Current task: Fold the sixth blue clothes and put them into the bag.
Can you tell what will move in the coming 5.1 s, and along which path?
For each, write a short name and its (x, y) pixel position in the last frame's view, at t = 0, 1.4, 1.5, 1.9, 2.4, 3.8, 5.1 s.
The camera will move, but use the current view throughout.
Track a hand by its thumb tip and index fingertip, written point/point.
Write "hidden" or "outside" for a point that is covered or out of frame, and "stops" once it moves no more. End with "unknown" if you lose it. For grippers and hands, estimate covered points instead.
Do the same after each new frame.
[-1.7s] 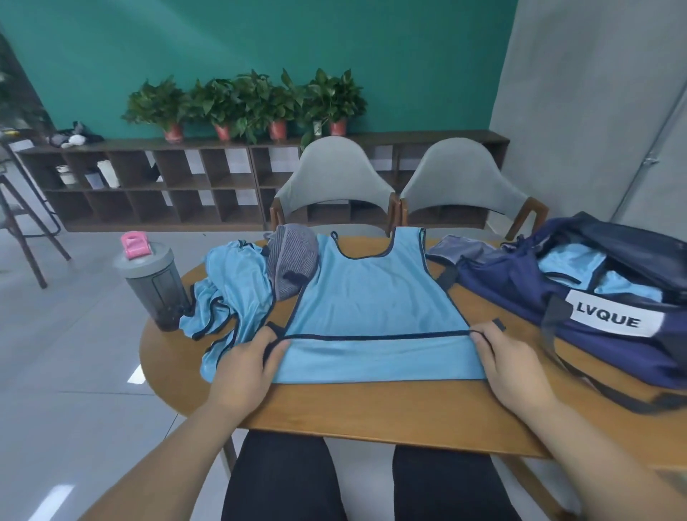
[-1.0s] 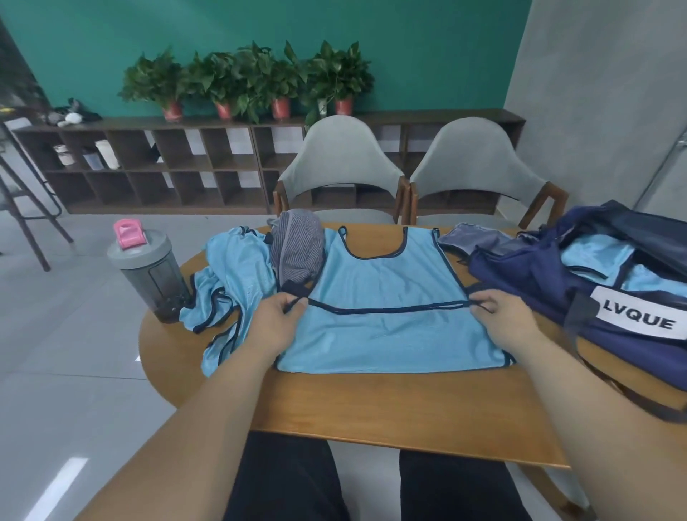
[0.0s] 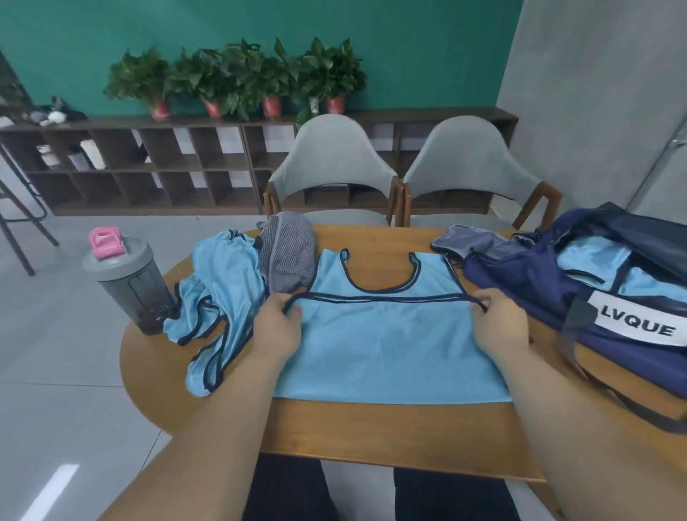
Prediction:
light blue sports vest with black trim: (389, 338) (394, 380) (394, 381) (393, 379) (382, 386) (390, 390) (393, 392)
left hand: (297, 305)/(297, 304) (295, 320)/(293, 317) (296, 317)/(298, 322) (287, 311)/(291, 315) (321, 332)/(321, 308) (286, 289)/(281, 270) (358, 317)/(347, 291)
right hand: (474, 309)/(476, 302) (493, 325)/(498, 328) (490, 323)/(494, 329) (497, 317)/(502, 324) (406, 332)/(404, 311) (334, 324)/(330, 306) (437, 297)/(444, 277)

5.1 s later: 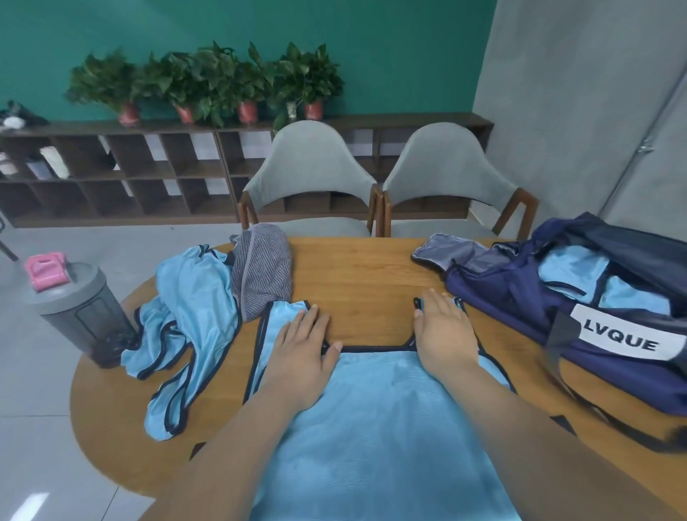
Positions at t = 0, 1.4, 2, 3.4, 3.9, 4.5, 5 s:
light blue sports vest with black trim: (376, 419) (382, 420) (376, 386) (370, 375) (365, 372) (368, 380) (367, 384)
left hand: (337, 340)/(326, 311) (281, 356)/(284, 348) (283, 323)/(278, 313) (324, 345)/(299, 318) (345, 375)/(330, 342) (311, 396)/(298, 354) (339, 413)/(326, 364)
right hand: (420, 314)/(427, 292) (474, 356)/(467, 342) (459, 317)/(443, 311) (408, 333)/(417, 309) (370, 367)/(376, 339) (424, 372)/(433, 344) (390, 410)/(395, 373)

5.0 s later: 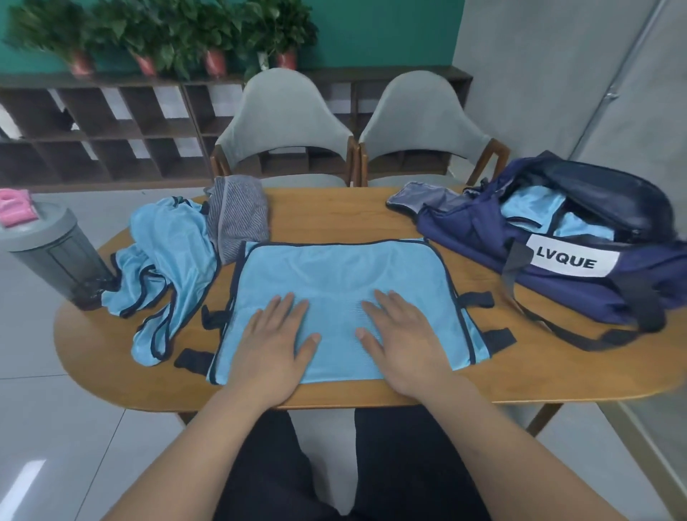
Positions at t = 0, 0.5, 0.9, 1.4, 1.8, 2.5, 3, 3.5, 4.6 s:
left hand: (315, 332)/(303, 296) (285, 333)/(280, 296) (449, 368)/(445, 316) (447, 350)/(449, 319) (440, 345)/(447, 319) (451, 355)/(449, 316) (446, 376)/(439, 325) (459, 403)/(450, 338) (448, 332)/(456, 319)
right hand: (361, 328)/(368, 302) (421, 330)/(411, 310) (465, 331)/(443, 312) (455, 356)/(456, 338) (473, 339)/(465, 326) (501, 331)/(476, 320) (450, 304)/(434, 295) (440, 267)/(426, 247) (455, 236)/(452, 226)

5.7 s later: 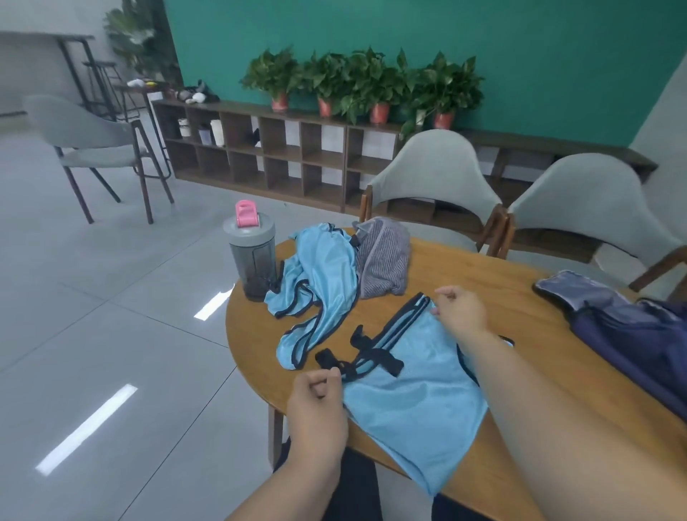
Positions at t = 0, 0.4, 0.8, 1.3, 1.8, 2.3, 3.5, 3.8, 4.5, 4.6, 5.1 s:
light blue sports vest with black trim: (413, 387) (425, 384) (463, 390) (481, 383) (484, 382) (485, 382) (466, 373) stops
left hand: (334, 364)/(334, 372) (349, 347)/(344, 342) (386, 333)/(383, 319) (371, 329)/(379, 317) (383, 313)/(387, 317) (379, 318)/(381, 309) (438, 363)/(423, 321) (434, 356)/(428, 322) (454, 362)/(441, 323) stops
right hand: (442, 296)/(435, 293) (453, 335)/(448, 323) (488, 355)/(500, 343) (419, 358)/(409, 343) (420, 358)/(410, 341) (420, 357)/(410, 335) (502, 360)/(505, 332) (497, 355)/(495, 339) (476, 365)/(468, 338) (472, 366)/(454, 339) (459, 333)/(450, 311)

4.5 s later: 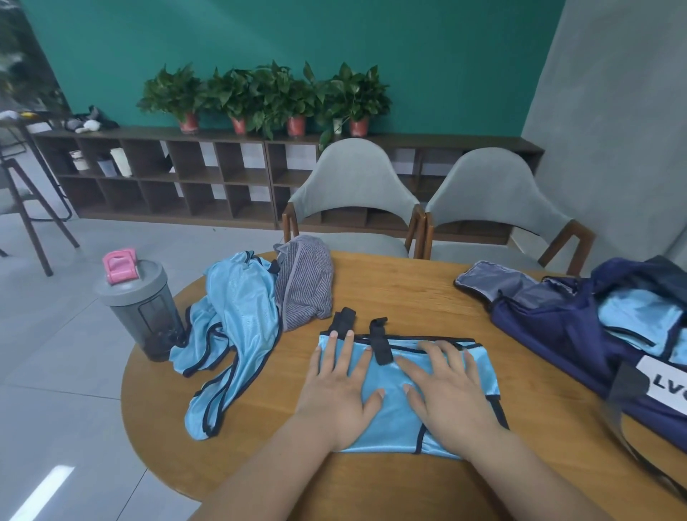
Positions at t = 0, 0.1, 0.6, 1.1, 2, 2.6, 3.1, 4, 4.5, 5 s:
light blue sports vest with black trim: (399, 395) (399, 397) (399, 396) (407, 396) (406, 419) (408, 414) (409, 408) (396, 397) (393, 405) (387, 410)
left hand: (383, 386)/(367, 344) (383, 386)/(366, 343) (379, 387)/(365, 348) (379, 378)/(368, 337) (390, 362)/(389, 329) (393, 357)/(383, 322) (396, 336)/(382, 326) (489, 518)/(490, 501) (489, 423)/(508, 417) (347, 409)/(367, 409)
right hand: (406, 383)/(396, 355) (403, 384)/(382, 358) (387, 350)/(376, 329) (424, 363)/(412, 339) (428, 395)/(424, 358) (446, 375)/(437, 348) (474, 378)/(476, 362) (469, 366)/(483, 365) (482, 348)/(489, 344) (382, 322)/(384, 315)

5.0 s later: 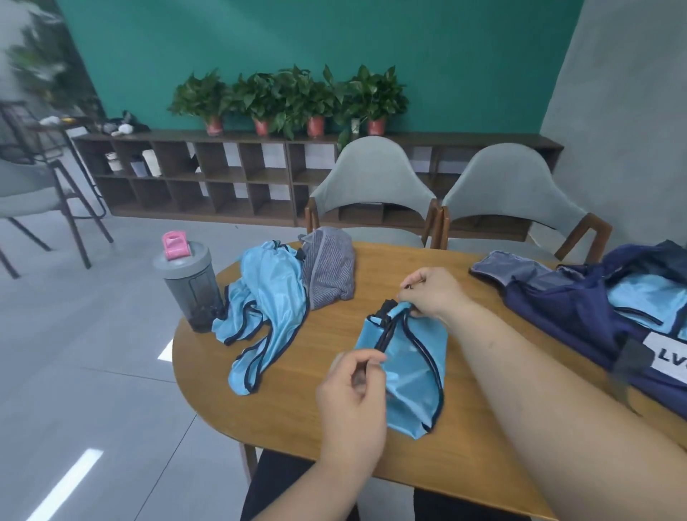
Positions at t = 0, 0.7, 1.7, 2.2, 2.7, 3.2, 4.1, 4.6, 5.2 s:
light blue sports vest with black trim: (406, 371) (382, 372) (420, 352) (414, 357) (415, 353) (413, 354) (417, 347) (422, 355) (424, 356)
left hand: (372, 363)/(390, 360) (345, 381)/(348, 371) (383, 380)/(389, 361) (375, 321)/(371, 304) (372, 320)/(382, 314) (376, 316)/(383, 299) (390, 320)/(396, 301) (422, 354)/(410, 319) (422, 335)/(413, 307)
right hand: (400, 298)/(403, 292) (372, 340)/(375, 317) (456, 405)/(455, 392) (402, 331)/(405, 320) (403, 324)/(407, 310) (395, 324)/(392, 312) (405, 390)/(403, 388) (427, 366)/(438, 336) (426, 335)/(438, 307)

